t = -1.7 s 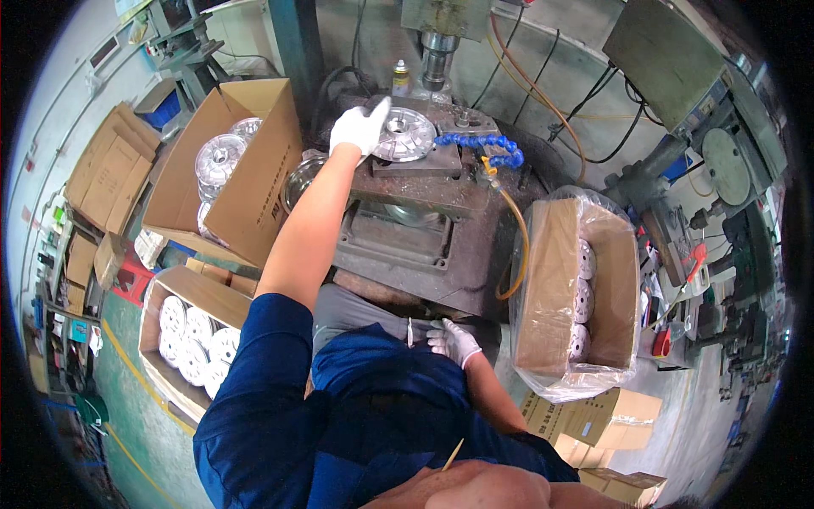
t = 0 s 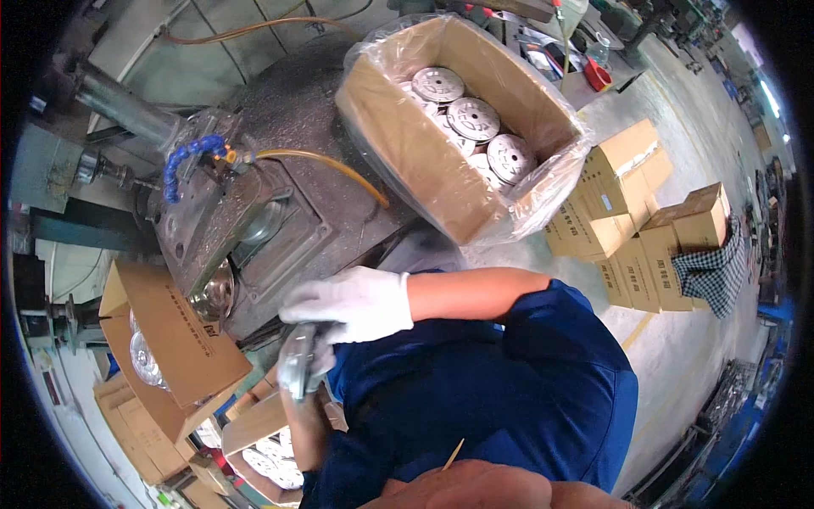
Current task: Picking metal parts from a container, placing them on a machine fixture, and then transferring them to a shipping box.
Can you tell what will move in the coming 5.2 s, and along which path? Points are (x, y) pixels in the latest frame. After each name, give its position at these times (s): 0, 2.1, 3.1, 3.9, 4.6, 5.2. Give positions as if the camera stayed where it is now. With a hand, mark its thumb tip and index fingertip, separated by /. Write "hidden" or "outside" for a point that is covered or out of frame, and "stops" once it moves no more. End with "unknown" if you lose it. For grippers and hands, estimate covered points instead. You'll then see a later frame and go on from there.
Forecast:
round silver metal disc: hidden (263, 458) (252, 444) (238, 375) (244, 311) (182, 254)
left hand: (290, 331)/(301, 324) (317, 468)/(307, 468) (256, 459)/(275, 449) (255, 386)/(255, 370) (243, 294)/(224, 288) (171, 233)/(164, 242)
right hand: (334, 341)/(292, 308) (444, 149)/(433, 140) (404, 238)/(405, 218) (286, 322)/(313, 361) (282, 286)/(280, 280) (313, 299)/(314, 297)

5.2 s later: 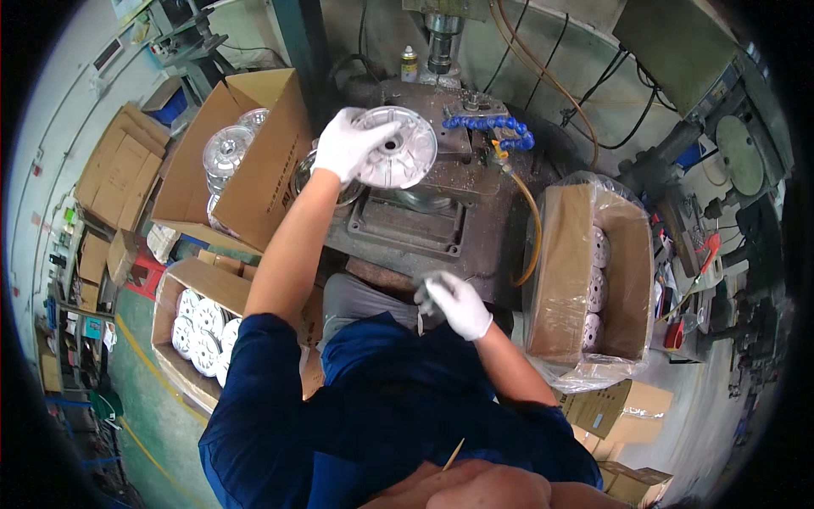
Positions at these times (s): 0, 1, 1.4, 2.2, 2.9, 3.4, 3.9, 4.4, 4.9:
round silver metal disc: (392, 148) (406, 123) (408, 122) (410, 123) (409, 124) (406, 123) (409, 116) (281, 209) (460, 319)
left hand: (398, 127)/(369, 119) (409, 108)/(372, 112) (409, 110)/(382, 110) (410, 108)/(382, 109) (406, 112)/(382, 108) (408, 108)/(378, 109) (379, 89)/(367, 98) (302, 196)/(317, 194) (425, 307)/(426, 304)
right hand: (425, 284)/(418, 281) (456, 315)/(451, 315) (448, 319)/(442, 325) (472, 307)/(454, 316) (473, 307)/(455, 315) (473, 306)/(455, 313) (475, 306)/(459, 312) (466, 315)/(454, 317) (497, 316)/(495, 296)

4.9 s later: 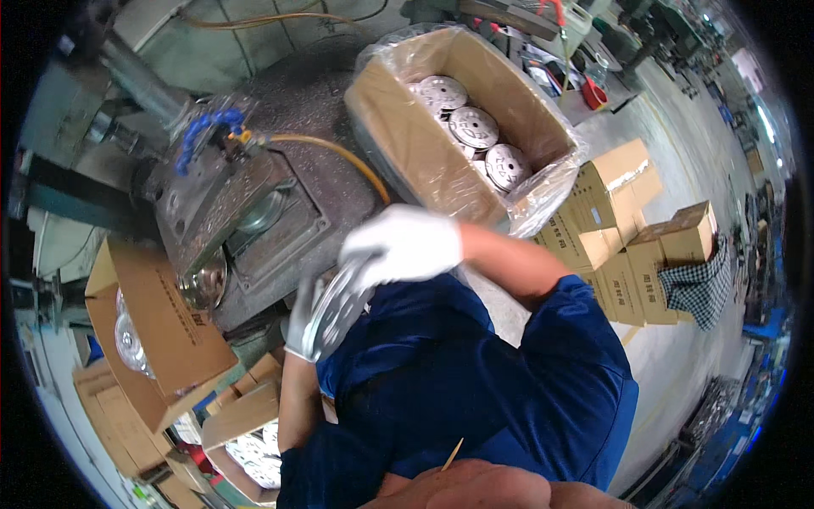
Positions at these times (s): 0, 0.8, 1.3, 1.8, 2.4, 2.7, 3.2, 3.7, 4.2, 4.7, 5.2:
round silver metal disc: (338, 307) (466, 129) (474, 128) hidden hidden hidden hidden (470, 131) stops
round silver metal disc: (303, 466) (303, 466) (303, 466) (303, 466) (303, 470) (273, 485) (284, 334) (240, 295) (182, 188) stops
left hand: (336, 299)/(341, 291) (262, 371)/(264, 370) (271, 368)/(273, 367) (245, 464)/(246, 459) (299, 462)/(306, 466) (274, 472)/(274, 468) (275, 364)/(260, 342) (234, 274)/(213, 266) (172, 180)/(158, 187) (180, 176)/(172, 198) (180, 176)/(170, 194)
right hand: (366, 271)/(353, 252) (455, 134)/(461, 125) (454, 127)/(457, 121) (491, 87)/(484, 78) (378, 213)/(378, 192) (386, 231)/(383, 211) (288, 263)/(287, 299) (303, 268)/(284, 221) (388, 280)/(377, 259) (389, 272)/(379, 255) (391, 284)/(389, 270)

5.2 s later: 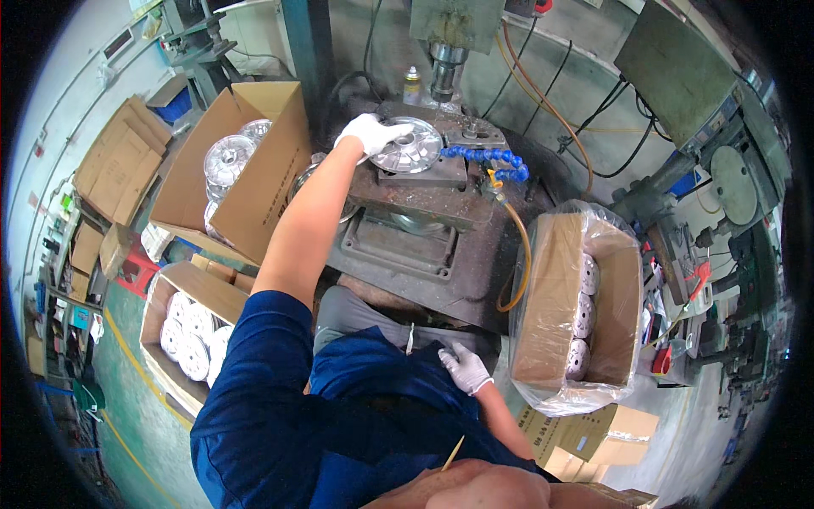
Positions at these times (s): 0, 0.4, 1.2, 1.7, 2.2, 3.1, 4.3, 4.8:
round silver metal disc: (406, 145) (408, 144) (410, 146) (409, 146) (409, 142) (279, 243) (571, 361) hidden
left hand: (408, 133)/(379, 129) (407, 133)/(384, 130) (405, 134)/(383, 129) (408, 132)/(381, 127) (405, 118)/(374, 117) (320, 234)/(326, 208) (290, 287)/(291, 295) (232, 289)/(238, 287)
right hand: (440, 353)/(445, 344) (433, 348)/(438, 342) (463, 331)/(448, 334) (464, 330)/(448, 333) (466, 331)/(451, 331) (438, 351)/(437, 327) (553, 351)/(564, 349) (577, 333)/(583, 339)

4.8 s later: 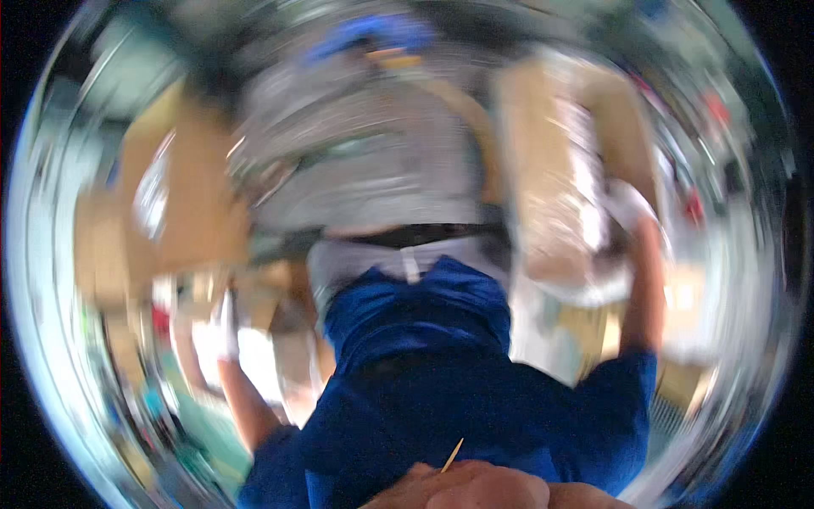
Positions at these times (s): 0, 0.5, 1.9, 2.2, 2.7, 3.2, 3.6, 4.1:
round silver metal disc: hidden (252, 356) (333, 224) (339, 219) (278, 99) (307, 62) stops
left hand: (227, 297)/(234, 290) (251, 357)/(237, 351) (337, 273)/(335, 242) (325, 227)/(275, 178) (269, 79)/(250, 85) (297, 48)/(268, 60) (298, 54)/(268, 74) (301, 52)/(271, 65)
right hand: (597, 201)/(606, 205) (481, 266)/(484, 263) (353, 230)/(335, 223) (372, 228)/(354, 215) (430, 247)/(418, 238) (455, 257)/(447, 256) (452, 257)/(446, 251) (449, 252)/(445, 253)

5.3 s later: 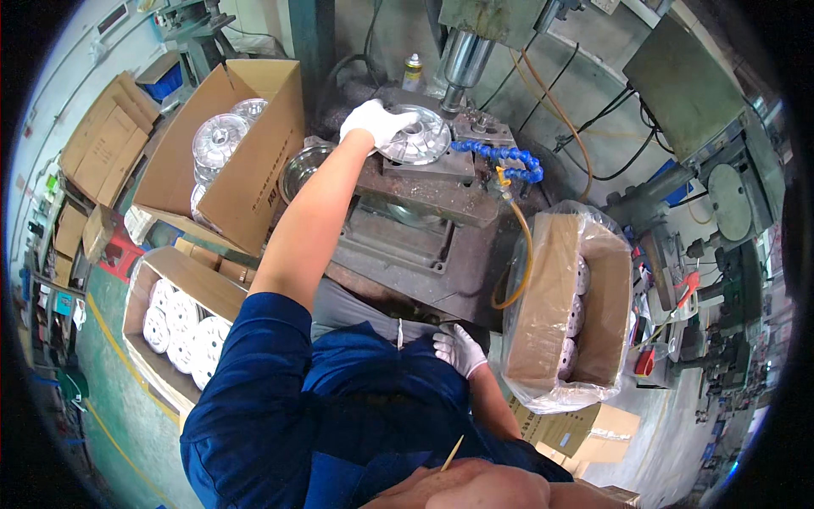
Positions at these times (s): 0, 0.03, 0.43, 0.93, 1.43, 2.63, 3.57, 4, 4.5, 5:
round silver metal disc: (413, 135) (414, 134) (412, 134) (411, 133) (259, 194) (568, 265) hidden hidden hidden hidden
round silver metal disc: hidden hidden hidden hidden hidden hidden hidden (156, 328) (158, 339) (140, 318)
left hand: (416, 119)/(379, 112) (416, 119)/(379, 112) (415, 120)/(376, 112) (415, 107)/(372, 100) (271, 152)/(288, 140) (266, 279)/(274, 295) (236, 315)/(235, 305) (154, 348)/(166, 345) (168, 346)/(161, 340) (134, 328)/(134, 324)
right hand: (459, 325)/(440, 326) (459, 325)/(440, 326) (460, 324)/(441, 325) (463, 325)/(445, 326) (451, 340)/(433, 336) (578, 272)/(572, 271) (572, 259)/(564, 254) (639, 281)/(628, 272) (610, 292)/(592, 284) (575, 295)/(564, 283)

